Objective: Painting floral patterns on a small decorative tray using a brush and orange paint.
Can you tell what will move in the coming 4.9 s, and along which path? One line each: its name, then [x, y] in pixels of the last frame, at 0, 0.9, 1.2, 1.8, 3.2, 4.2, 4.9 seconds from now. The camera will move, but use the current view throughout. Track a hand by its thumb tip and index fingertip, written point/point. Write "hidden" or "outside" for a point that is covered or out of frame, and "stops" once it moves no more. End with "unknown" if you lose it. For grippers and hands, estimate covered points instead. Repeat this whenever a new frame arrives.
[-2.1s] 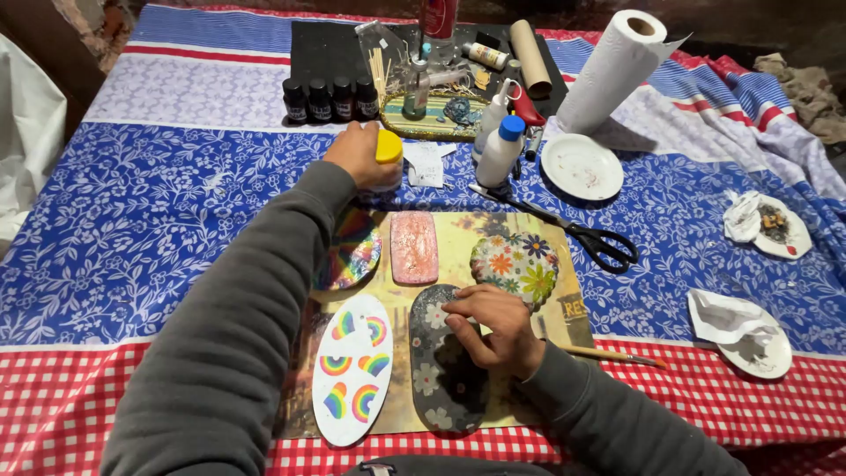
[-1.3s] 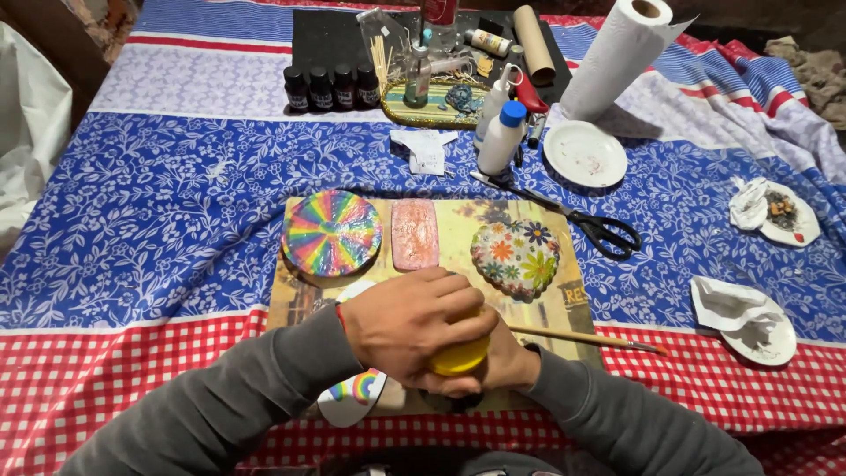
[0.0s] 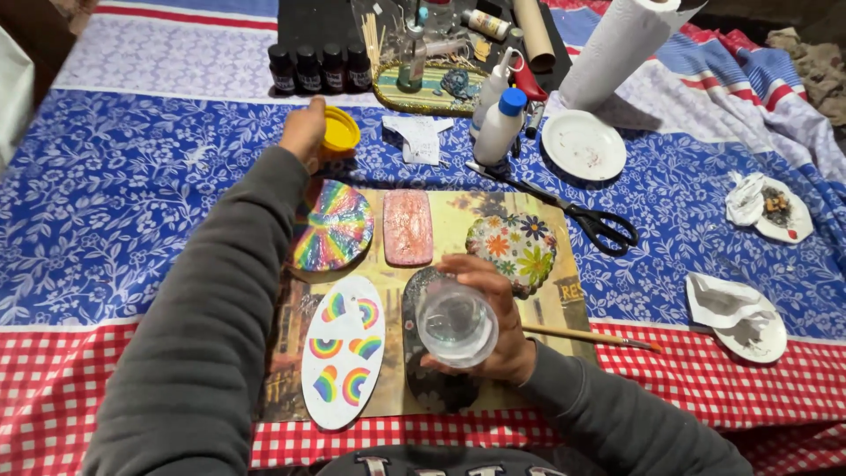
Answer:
small clear jar: [457, 327] [455, 283] [467, 203] stops
long wooden paintbrush: [575, 335] [575, 335] [575, 335] [610, 325] [542, 141] [572, 136] [569, 151]
left hand: [321, 96]/[337, 111] [471, 324]/[447, 247] [480, 230]/[454, 178] [484, 209]/[460, 165] [468, 347]/[419, 289] [471, 348]/[419, 298] [501, 370]/[433, 275]
right hand: [425, 368]/[459, 282] [465, 351]/[495, 258] [601, 341]/[616, 358] [629, 341]/[626, 327] [486, 178]/[496, 172] [522, 146]/[519, 162] [524, 154]/[521, 162]

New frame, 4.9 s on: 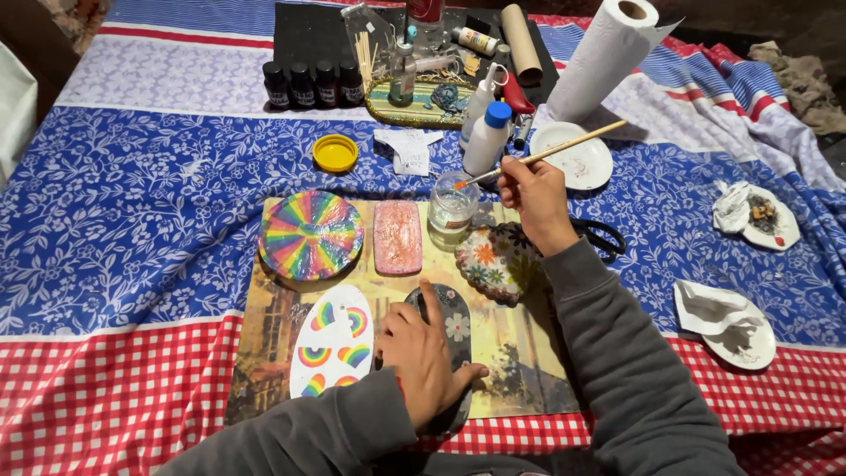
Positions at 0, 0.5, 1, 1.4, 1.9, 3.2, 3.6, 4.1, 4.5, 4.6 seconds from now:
long wooden paintbrush: [541, 155] [531, 167] [595, 178] [454, 281] [430, 279] [475, 306] [485, 307] [469, 324] [498, 285] [472, 346]
dark floral oval tray: [443, 354] [441, 358] [384, 299] [386, 288] [364, 283] [395, 326] [395, 330] [399, 336] stops
left hand: [486, 372]/[418, 279] [478, 353]/[404, 273] [354, 229]/[445, 259] [375, 248]/[410, 250] [322, 244]/[393, 235] [367, 265]/[430, 277] [370, 270]/[430, 282] [375, 275]/[435, 289] stops
right hand: [506, 159]/[504, 167] [513, 155]/[511, 171] [573, 161]/[555, 146] [406, 283]/[422, 224] [399, 288]/[418, 222] [424, 303]/[431, 301] [430, 279]/[434, 279] [424, 294]/[438, 291] [435, 276]/[444, 281] [422, 320]/[433, 322]

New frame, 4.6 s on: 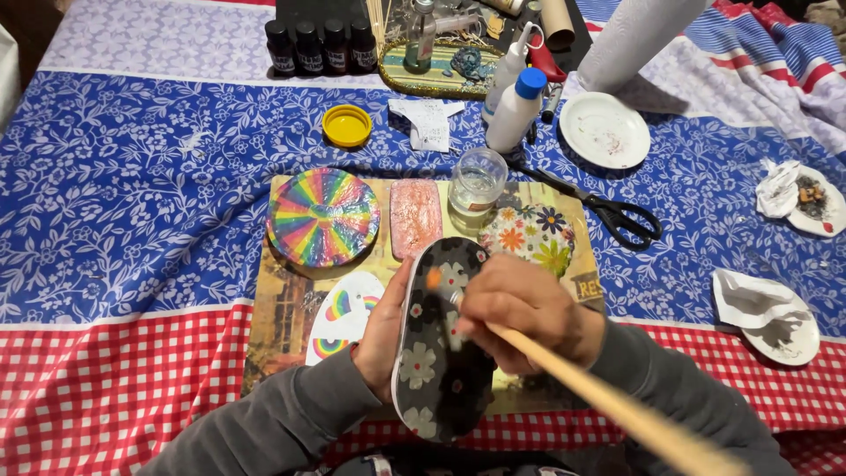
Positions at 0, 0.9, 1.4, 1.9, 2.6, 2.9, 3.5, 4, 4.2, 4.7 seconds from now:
long wooden paintbrush: [562, 370] [586, 256] [576, 222] [607, 204] [588, 206] [593, 199] [577, 139] [529, 144] [557, 136] [582, 138]
left hand: [410, 262]/[472, 277] [426, 266]/[487, 288] [430, 269]/[489, 281] [429, 267]/[491, 284] [430, 271]/[486, 284] [434, 271]/[491, 291] [425, 267]/[493, 287] [427, 270]/[493, 292] [425, 270]/[491, 288] [419, 266]/[489, 286]
right hand: [468, 317]/[479, 319] [487, 264]/[490, 264] [500, 238]/[500, 242] [515, 224]/[513, 228] [502, 237]/[501, 238] [506, 225]/[503, 229] [517, 146]/[526, 152] [486, 166]/[497, 162] [500, 153]/[509, 155] [550, 135]/[543, 145]

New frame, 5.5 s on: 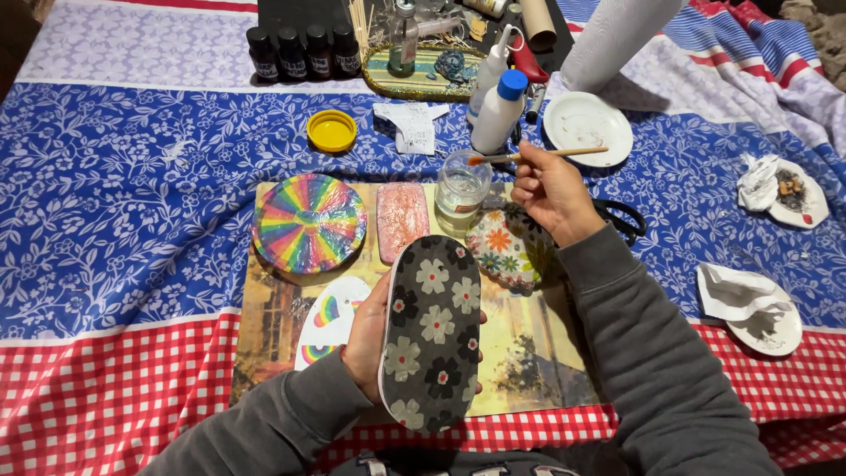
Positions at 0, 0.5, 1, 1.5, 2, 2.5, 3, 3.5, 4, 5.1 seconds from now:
long wooden paintbrush: [539, 156] [546, 150] [552, 331] [545, 316] [530, 304] [539, 341] [541, 292] [562, 238] [563, 235] [585, 200]
left hand: [403, 264]/[473, 282] [397, 259]/[469, 277] [399, 258]/[454, 267] [400, 260]/[453, 277] [399, 261]/[445, 271] [410, 286]/[445, 288] [414, 297]/[441, 299] [420, 291]/[463, 300] [420, 297]/[461, 301] [416, 285]/[469, 294]
right hand: [527, 141]/[527, 157] [533, 152]/[526, 161] [463, 318]/[485, 311] [461, 327]/[477, 333] [449, 346]/[450, 345] [447, 362]/[454, 362] [454, 343]/[457, 344] [471, 255]/[474, 258] [484, 249]/[485, 252] [491, 256]/[497, 257]

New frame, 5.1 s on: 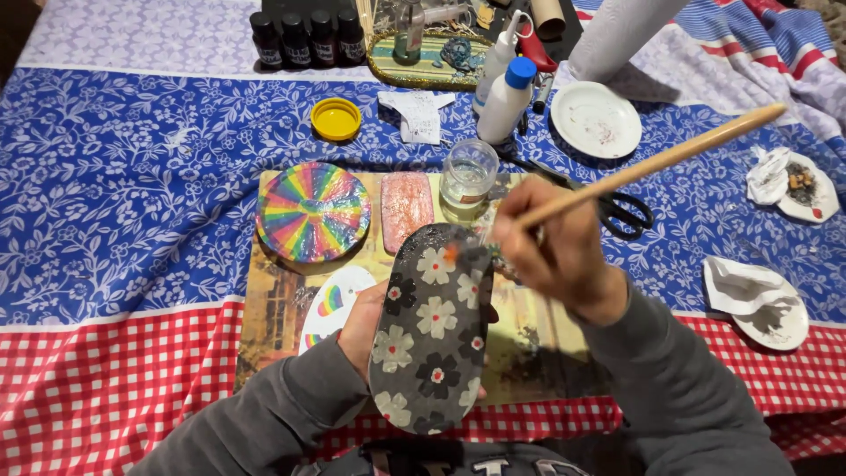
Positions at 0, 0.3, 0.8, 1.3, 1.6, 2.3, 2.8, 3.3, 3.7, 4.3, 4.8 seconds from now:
long wooden paintbrush: [595, 189] [585, 189] [617, 207] [620, 243] [613, 224] [598, 184] [625, 181] [620, 210] [608, 219] [576, 241] [548, 273]
dark floral oval tray: [431, 328] [431, 330] [434, 326] [436, 329] [436, 332] [434, 329] [421, 317] [420, 312] [423, 314] [426, 318] [425, 320]
left hand: [418, 274]/[472, 285] [415, 272]/[473, 283] [413, 279]/[465, 290] [416, 296]/[456, 291] [418, 290]/[460, 288] [417, 280]/[473, 287] [405, 264]/[467, 266] [400, 261]/[463, 266] [404, 260]/[468, 262] [411, 274]/[447, 279] [406, 274]/[444, 277]
right hand: [496, 246]/[502, 247] [494, 234]/[503, 238] [523, 224]/[525, 227] [516, 244]/[516, 245] [508, 230]/[509, 229] [513, 204]/[514, 208] [534, 196]/[538, 202] [525, 219]/[520, 226] [499, 229]/[495, 234] [480, 237]/[467, 241] [456, 265]/[450, 268]

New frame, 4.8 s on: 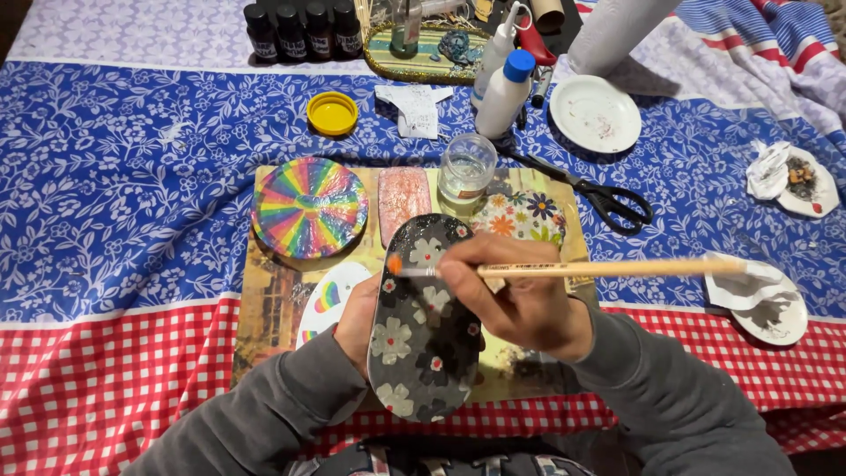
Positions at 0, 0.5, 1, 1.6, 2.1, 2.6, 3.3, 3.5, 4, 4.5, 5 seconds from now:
long wooden paintbrush: [549, 270] [594, 258] [547, 245] [533, 263] [598, 202] [584, 212] [568, 230] [606, 244] [608, 253] [597, 274] [565, 137]
left hand: [406, 271]/[443, 274] [405, 261]/[445, 266] [399, 273]/[427, 266] [400, 267]/[429, 264] [402, 256]/[462, 259] [410, 261]/[461, 262] [407, 264]/[451, 269] [422, 246]/[488, 250] [411, 256]/[471, 247] [409, 268]/[459, 265] [412, 257]/[481, 256]
right hand: [456, 261]/[450, 264] [484, 284]/[470, 288] [470, 281]/[466, 294] [445, 301]/[438, 305] [490, 221]/[490, 236] [488, 222]/[486, 239] [469, 276]/[473, 288] [486, 230]/[484, 242] [495, 218]/[500, 235] [494, 247]/[495, 261] [501, 137]/[507, 146]

